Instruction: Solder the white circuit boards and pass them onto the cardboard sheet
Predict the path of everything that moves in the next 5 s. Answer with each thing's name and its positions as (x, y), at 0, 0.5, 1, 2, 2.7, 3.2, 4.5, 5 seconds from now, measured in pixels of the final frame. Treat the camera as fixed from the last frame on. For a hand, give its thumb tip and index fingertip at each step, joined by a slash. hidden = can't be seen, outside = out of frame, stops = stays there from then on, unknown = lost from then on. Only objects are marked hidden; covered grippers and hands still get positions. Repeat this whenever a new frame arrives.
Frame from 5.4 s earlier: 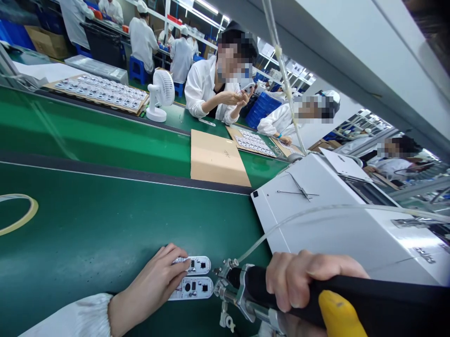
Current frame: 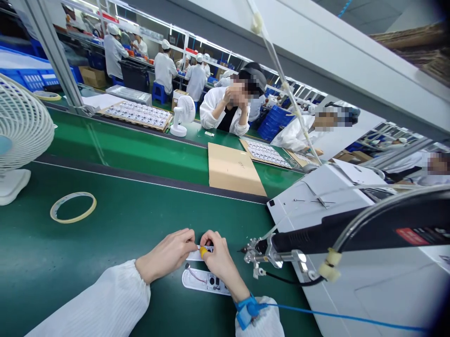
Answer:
white oblong circuit board: (207, 282) (207, 282) (207, 282) (207, 282) (207, 282) (205, 283) (197, 276) (199, 281)
left hand: (192, 244)/(195, 256) (185, 248)/(193, 255) (192, 244)/(194, 251) (188, 247)/(192, 249) (186, 247)/(190, 248) (190, 271)/(194, 276) (187, 272)/(189, 285) (188, 272)/(196, 276)
right hand: (197, 243)/(201, 245) (203, 250)/(195, 247) (198, 250)/(197, 252) (199, 252)/(197, 251) (191, 245)/(194, 247) (217, 289)/(212, 285) (207, 279)/(205, 272) (195, 276)/(193, 279)

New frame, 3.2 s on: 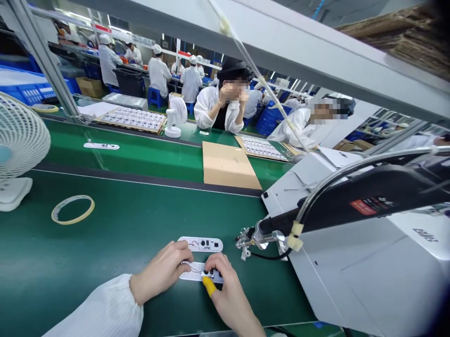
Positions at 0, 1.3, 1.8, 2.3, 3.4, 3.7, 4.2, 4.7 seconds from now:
black powered soldering tool: (345, 206) (345, 206) (345, 206) (345, 206) (345, 206) (345, 206) (345, 206) (315, 171)
white oblong circuit board: (200, 244) (200, 244) (200, 244) (200, 244) (200, 244) (200, 244) (194, 244) (198, 234)
white oblong circuit board: (199, 272) (195, 268) (192, 269) (195, 268) (194, 269) (195, 268) (197, 258) (201, 248)
left hand: (187, 264)/(191, 269) (183, 265)/(187, 277) (184, 264)/(192, 268) (184, 264)/(193, 265) (179, 267)/(184, 271) (182, 264)/(187, 268) (187, 269)/(186, 244) (192, 256)/(189, 248)
right hand: (213, 280)/(208, 275) (204, 271)/(201, 264) (191, 268)/(189, 271) (195, 268)/(192, 270) (199, 274)/(193, 269) (199, 269)/(193, 266) (307, 251)/(330, 250) (292, 172)/(294, 169)

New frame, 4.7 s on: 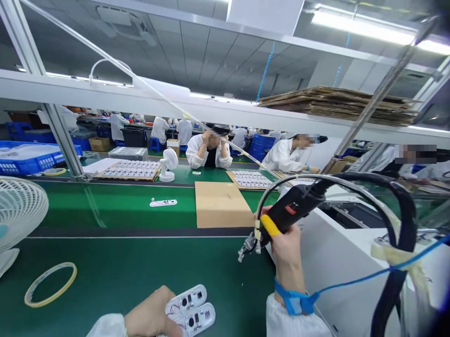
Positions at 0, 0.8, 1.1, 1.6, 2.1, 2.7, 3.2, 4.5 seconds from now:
black powered soldering tool: (287, 212) (312, 215) (306, 214) (301, 251) (282, 272) (273, 275) (267, 276) (271, 305)
white oblong circuit board: (186, 301) (199, 187) (199, 187) (199, 187) (199, 187) (199, 187) (199, 187) hidden
white oblong circuit board: (195, 321) (215, 195) (215, 195) (215, 195) (215, 195) (215, 195) (215, 195) hidden
white oblong circuit board: (163, 202) (180, 204) (185, 206) (189, 299) (173, 300) (162, 299) (158, 298) (168, 296)
left hand: (181, 336)/(178, 322) (177, 205)/(175, 203) (181, 215)/(183, 209) (190, 329)/(205, 319) (198, 331)/(203, 336) stops
right hand: (264, 216)/(268, 210) (276, 223)/(274, 213) (273, 219)/(268, 211) (269, 246)/(263, 241) (258, 263)/(252, 260) (264, 279)/(272, 254) (256, 279)/(260, 257) (260, 294)/(270, 274)

